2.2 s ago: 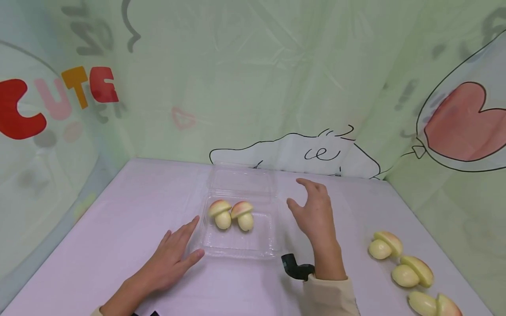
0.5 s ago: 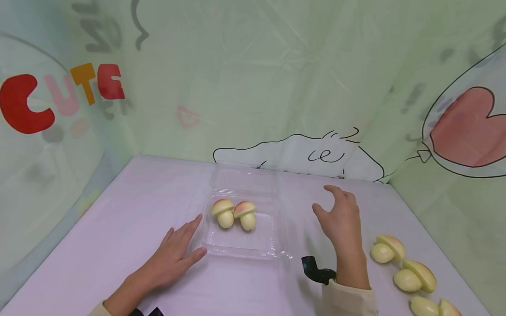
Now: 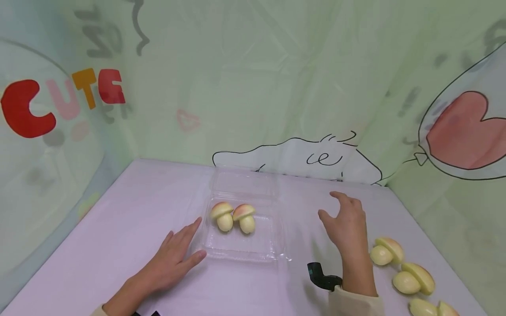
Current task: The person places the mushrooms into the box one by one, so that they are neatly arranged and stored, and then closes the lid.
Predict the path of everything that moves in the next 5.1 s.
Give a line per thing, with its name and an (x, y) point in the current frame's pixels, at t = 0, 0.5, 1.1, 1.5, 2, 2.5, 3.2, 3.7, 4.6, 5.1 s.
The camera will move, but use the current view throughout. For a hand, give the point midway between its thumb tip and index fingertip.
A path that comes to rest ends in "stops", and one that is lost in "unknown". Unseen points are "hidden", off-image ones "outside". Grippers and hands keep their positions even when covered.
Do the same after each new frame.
pale yellow toy mushroom with pink cap: (387, 251) (387, 251) (387, 251) (387, 251) (387, 251) (387, 251) (387, 251) (384, 252) (377, 247) (378, 248)
right hand: (339, 203) (346, 207) (360, 210) (365, 212) (377, 216) (384, 224) (387, 232) (389, 234) stops

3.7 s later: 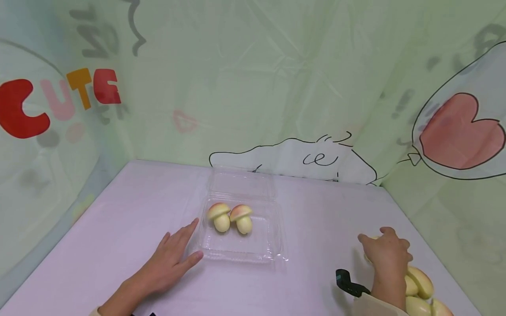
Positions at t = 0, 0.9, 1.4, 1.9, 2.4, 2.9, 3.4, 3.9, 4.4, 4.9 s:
pale yellow toy mushroom with pink cap: (379, 250) (372, 246) (373, 246) (372, 246) (372, 245) (370, 238) (363, 228) (355, 221) (346, 215) (336, 211)
right hand: (384, 233) (384, 237) (383, 236) (382, 236) (381, 235) (379, 229) (373, 221) (365, 216) (356, 211) (346, 208)

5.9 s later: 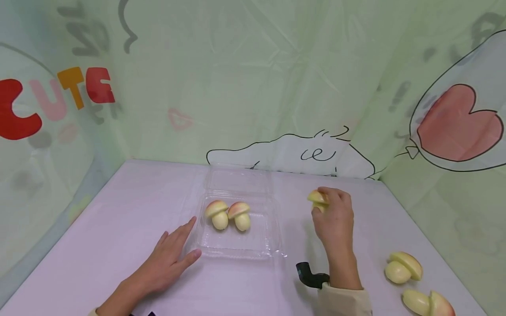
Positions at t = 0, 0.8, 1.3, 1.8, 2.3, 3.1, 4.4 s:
pale yellow toy mushroom with pink cap: (319, 202) (308, 198) (302, 197) (297, 196) (290, 196) (281, 198) (267, 203)
right hand: (331, 199) (318, 197) (313, 196) (307, 194) (301, 194) (292, 196) (277, 203)

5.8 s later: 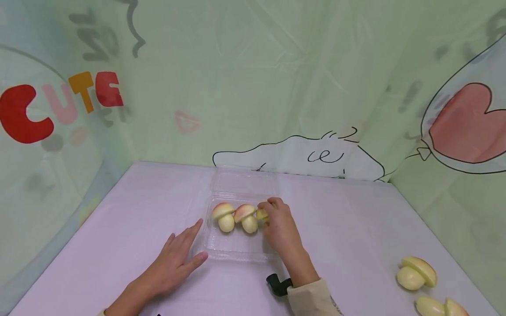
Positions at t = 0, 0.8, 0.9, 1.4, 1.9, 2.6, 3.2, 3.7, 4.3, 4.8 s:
right hand: (276, 215) (275, 216) (276, 216) (277, 216) (277, 212) (286, 207) (293, 204) (297, 203) (301, 202) (303, 201)

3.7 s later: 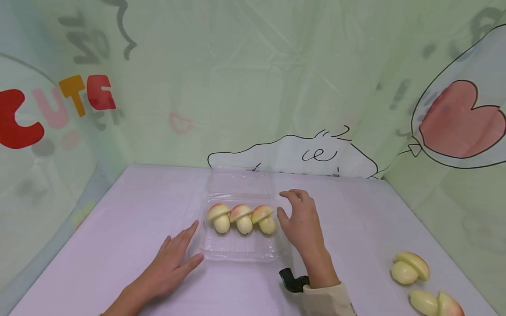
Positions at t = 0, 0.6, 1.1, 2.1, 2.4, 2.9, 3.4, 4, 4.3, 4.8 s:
right hand: (292, 202) (296, 201) (298, 200) (305, 198) (310, 198) (323, 199) (337, 202) (355, 204) (361, 206) (379, 213)

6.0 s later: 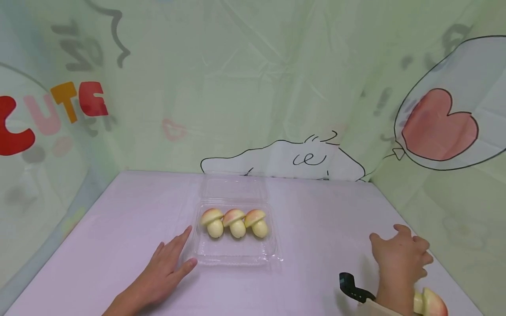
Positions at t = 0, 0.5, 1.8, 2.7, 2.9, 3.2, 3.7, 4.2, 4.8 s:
pale yellow toy mushroom with pink cap: (396, 265) (396, 265) (387, 259) (362, 236) (360, 234) (356, 229) (345, 221) (325, 216) (299, 210)
right hand: (399, 232) (405, 240) (398, 249) (374, 230) (370, 226) (366, 222) (354, 216) (335, 210) (310, 205)

